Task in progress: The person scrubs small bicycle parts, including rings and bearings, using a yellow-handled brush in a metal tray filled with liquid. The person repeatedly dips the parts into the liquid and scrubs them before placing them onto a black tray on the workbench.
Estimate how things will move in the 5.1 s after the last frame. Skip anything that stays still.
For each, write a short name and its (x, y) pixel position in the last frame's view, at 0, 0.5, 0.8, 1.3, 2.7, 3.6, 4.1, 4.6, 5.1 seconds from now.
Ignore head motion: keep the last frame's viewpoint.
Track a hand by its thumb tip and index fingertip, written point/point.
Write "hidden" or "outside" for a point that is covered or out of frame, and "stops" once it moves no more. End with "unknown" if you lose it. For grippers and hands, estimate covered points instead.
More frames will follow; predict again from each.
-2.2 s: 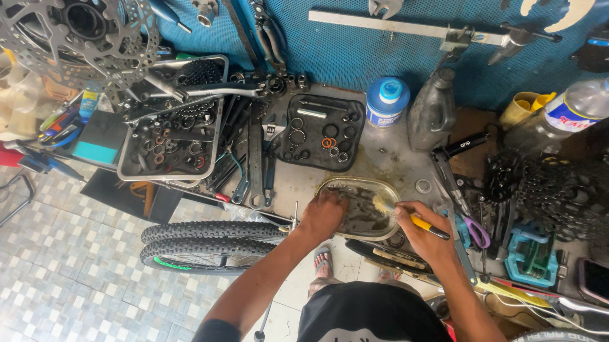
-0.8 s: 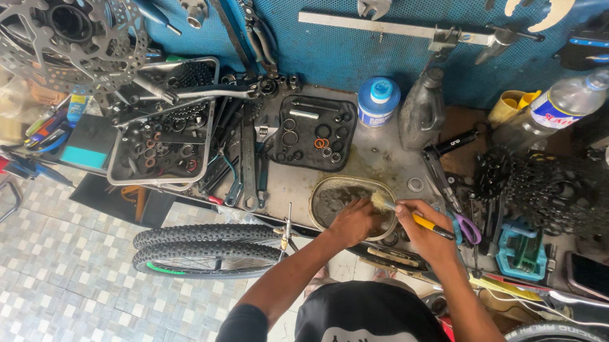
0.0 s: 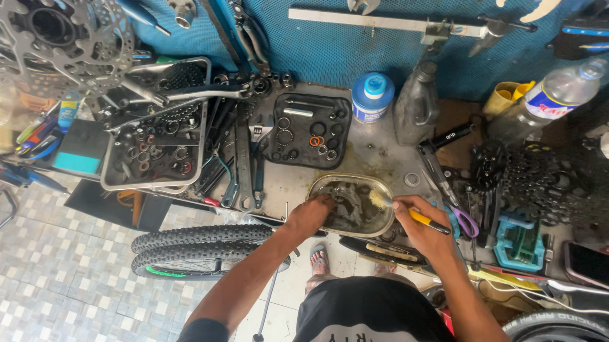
yellow-handled brush: (409, 213) (423, 207) (423, 208) (433, 204) (390, 207) (381, 201) (384, 201) (383, 211) (383, 198)
left hand: (318, 213)/(330, 204) (326, 213)/(337, 201) (353, 211)/(348, 183) (371, 221)/(379, 212) (336, 189)/(341, 187) (339, 190)/(343, 195) (339, 192)/(346, 195) (336, 194)/(343, 184) (342, 202)/(343, 195)
right hand: (395, 204)/(396, 201) (408, 199)/(410, 193) (408, 200)/(411, 194) (419, 195)/(418, 192) (378, 202)/(380, 201) (367, 197)/(368, 187) (370, 192)/(374, 187) (374, 215)/(374, 202) (370, 196)/(369, 192)

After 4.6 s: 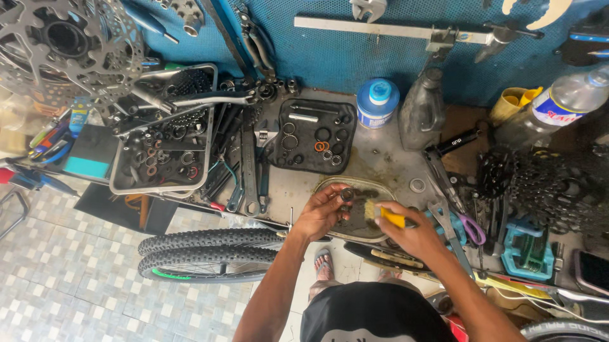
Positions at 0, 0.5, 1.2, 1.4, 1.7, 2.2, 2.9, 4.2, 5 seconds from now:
yellow-handled brush: (388, 216) (387, 203) (396, 207) (393, 206) (392, 211) (376, 219) (377, 228) (394, 214) (399, 207)
left hand: (341, 199)/(347, 189) (347, 207)/(348, 200) (339, 199)/(345, 192) (342, 199)/(347, 191) (344, 198)/(346, 187) (345, 196)/(350, 199) (350, 193)/(348, 209) (341, 188)/(346, 193) (340, 188)/(347, 179)
right hand: (378, 220)/(379, 207) (375, 201)/(373, 197) (382, 202)/(383, 199) (376, 203)/(376, 202) (381, 202)/(379, 208) (367, 220)/(366, 208) (365, 231)/(365, 218) (384, 219)/(383, 204) (389, 202)/(383, 198)

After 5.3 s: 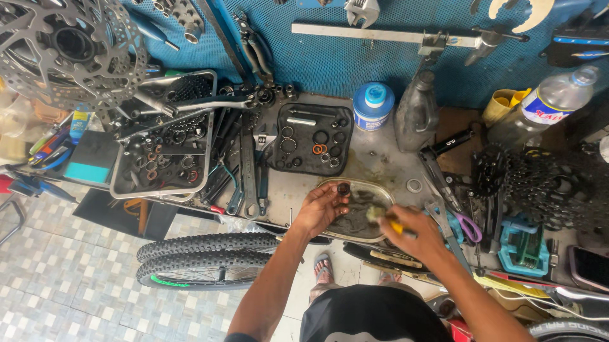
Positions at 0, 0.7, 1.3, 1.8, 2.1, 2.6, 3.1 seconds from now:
yellow-handled brush: (392, 224) (395, 205) (396, 209) (399, 208) (393, 205) stops
left hand: (335, 190)/(344, 185) (344, 195)/(352, 193) (345, 193)/(354, 191) (354, 203)/(355, 193) (353, 199)/(354, 189) stops
right hand: (381, 223)/(383, 216) (381, 196)/(378, 197) (384, 201)/(383, 198) (383, 204)/(385, 204) (381, 204)/(382, 197) (381, 207)/(383, 203) (378, 207)/(380, 196)

